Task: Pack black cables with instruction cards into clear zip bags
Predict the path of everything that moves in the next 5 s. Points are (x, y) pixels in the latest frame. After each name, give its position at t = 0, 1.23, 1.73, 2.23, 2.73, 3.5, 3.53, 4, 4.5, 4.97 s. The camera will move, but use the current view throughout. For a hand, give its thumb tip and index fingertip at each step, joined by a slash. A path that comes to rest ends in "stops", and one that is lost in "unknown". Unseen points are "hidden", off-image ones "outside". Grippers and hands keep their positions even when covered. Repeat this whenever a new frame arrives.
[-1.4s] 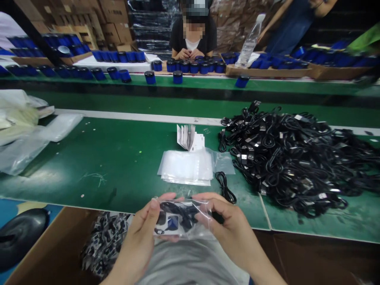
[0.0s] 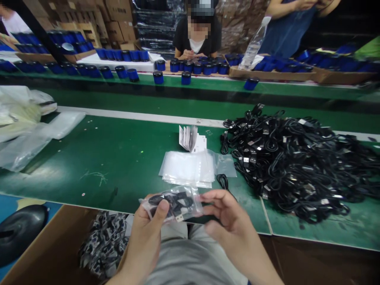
clear zip bag with cable and card: (173, 205) (191, 219) (185, 225) hidden hidden hidden hidden hidden hidden hidden
clear zip bag: (225, 165) (225, 165) (225, 165) (217, 162) (200, 173) (177, 199) (176, 199) (173, 201) (163, 202) (165, 197)
left hand: (167, 198)/(168, 201) (182, 208)/(186, 215) (180, 212)/(183, 222) unknown
right hand: (202, 211)/(201, 203) (204, 209)/(199, 219) (195, 214)/(190, 223) (206, 174)/(218, 155) (209, 184)/(209, 187) (180, 218)/(184, 229) (178, 218)/(183, 229) (179, 224)/(184, 231) (183, 224)/(183, 238) (181, 213)/(185, 227)

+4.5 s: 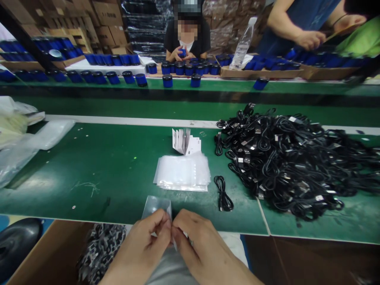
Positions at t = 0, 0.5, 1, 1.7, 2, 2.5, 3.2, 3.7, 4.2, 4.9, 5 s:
clear zip bag: (158, 210) (159, 203) (162, 201) (160, 202) (161, 198) (166, 200) (174, 207) (166, 193) (168, 192) (171, 197) (170, 196)
white printed instruction card: hidden hidden (189, 143) (197, 234) (177, 249) (193, 238) (173, 206) (164, 191) stops
coiled black USB cable: (223, 194) (223, 194) (223, 194) (223, 194) (223, 194) (223, 194) (223, 194) (225, 195) (193, 219) (185, 219) (183, 215)
left hand: (172, 219)/(167, 238) (172, 216)/(166, 237) (167, 211)/(164, 225) (167, 205)/(166, 222) (163, 201)/(163, 216) (170, 214)/(171, 225) (175, 233)/(182, 240) (172, 214)/(178, 221) (171, 211)/(176, 219) (172, 221)/(178, 229) (171, 222)/(178, 230)
right hand: (178, 232)/(178, 248) (176, 221)/(180, 236) (187, 140)/(194, 153) (199, 202)/(207, 220) (182, 229)/(181, 227) (199, 241)/(192, 251) (190, 218)/(196, 227) (222, 202)/(227, 194) (206, 227)/(199, 214) (197, 231)/(187, 217) (197, 236)/(184, 216)

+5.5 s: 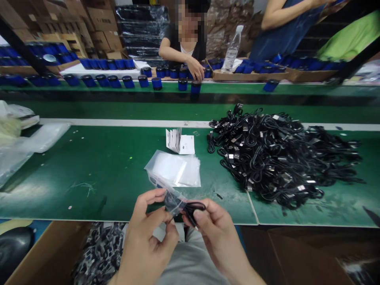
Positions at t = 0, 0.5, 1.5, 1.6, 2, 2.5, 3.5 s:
clear zip bag: (167, 194) (169, 196) (174, 225) (176, 230) (174, 219) (166, 212) (179, 227)
white printed instruction card: (163, 188) (165, 192) (167, 220) (169, 225) (167, 216) (159, 212) (174, 228)
coiled black USB cable: (185, 210) (175, 207) (180, 226) (179, 231) (176, 219) (169, 216) (184, 226)
left hand: (164, 218)/(172, 227) (165, 221)/(170, 226) (168, 217)/(172, 211) (177, 226)/(178, 218) (179, 216)/(179, 208) (170, 213)/(171, 199) (168, 213)/(170, 221)
right hand: (195, 210)/(186, 206) (190, 211)/(182, 209) (194, 226)/(186, 241) (195, 228)/(191, 241) (196, 225)/(193, 220) (189, 218)/(188, 228) (194, 216)/(191, 226)

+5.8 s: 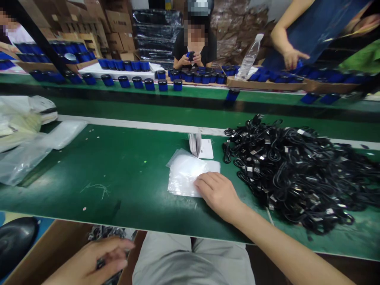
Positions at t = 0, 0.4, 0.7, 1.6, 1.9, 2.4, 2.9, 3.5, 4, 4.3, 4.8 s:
clear zip bag: (191, 176) (194, 180) (179, 187) (186, 212) (186, 213) (176, 214) (181, 209) (181, 210) (178, 206) (177, 202) (182, 193)
white printed instruction card: hidden hidden hidden hidden hidden hidden hidden (208, 146) (204, 233) (197, 245) (207, 227)
right hand: (198, 183)/(196, 188) (204, 181)/(202, 185) (201, 193)/(198, 208) (192, 231)/(189, 242) (194, 234)/(192, 243) (202, 242)/(190, 233) (209, 176)/(211, 182) (206, 132)/(206, 133) (207, 212)/(197, 219) (195, 242)/(207, 207) (222, 244)/(213, 251)

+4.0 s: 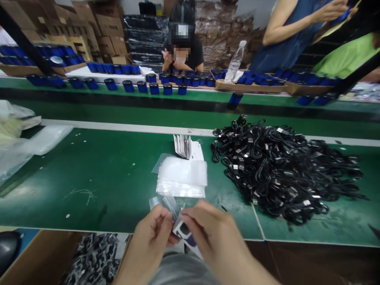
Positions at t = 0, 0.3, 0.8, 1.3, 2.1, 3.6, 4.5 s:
clear zip bag: (164, 207) (164, 203) (169, 194) (180, 212) (169, 202) (180, 241) (182, 233)
white printed instruction card: (187, 231) (181, 244) (193, 226) (180, 212) (167, 201) hidden (179, 236)
coiled black USB cable: (215, 152) (215, 152) (215, 152) (215, 152) (217, 160) (176, 239) (181, 232)
left hand: (173, 211)/(174, 227) (168, 207)/(167, 222) (177, 217)/(178, 228) (188, 239)/(193, 251) (179, 216)/(183, 227) (186, 246)/(186, 233) (170, 214)/(172, 227)
right hand: (190, 210)/(182, 218) (179, 241)/(192, 206) (206, 241)/(198, 249) (201, 230)/(198, 239) (213, 169)/(210, 173) (188, 231)/(188, 236) (195, 220)/(196, 228)

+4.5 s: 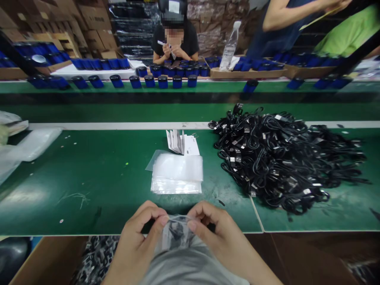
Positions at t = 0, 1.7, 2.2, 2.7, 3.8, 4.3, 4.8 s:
clear zip bag: hidden (175, 174) (153, 205) (160, 209) (161, 212) (155, 215) (158, 210)
right hand: (190, 219)/(191, 227) (177, 180)/(175, 183) (182, 214)/(182, 201) (173, 227)/(177, 234) (176, 231)/(171, 237) (186, 222)/(183, 232) (188, 140)/(187, 144)

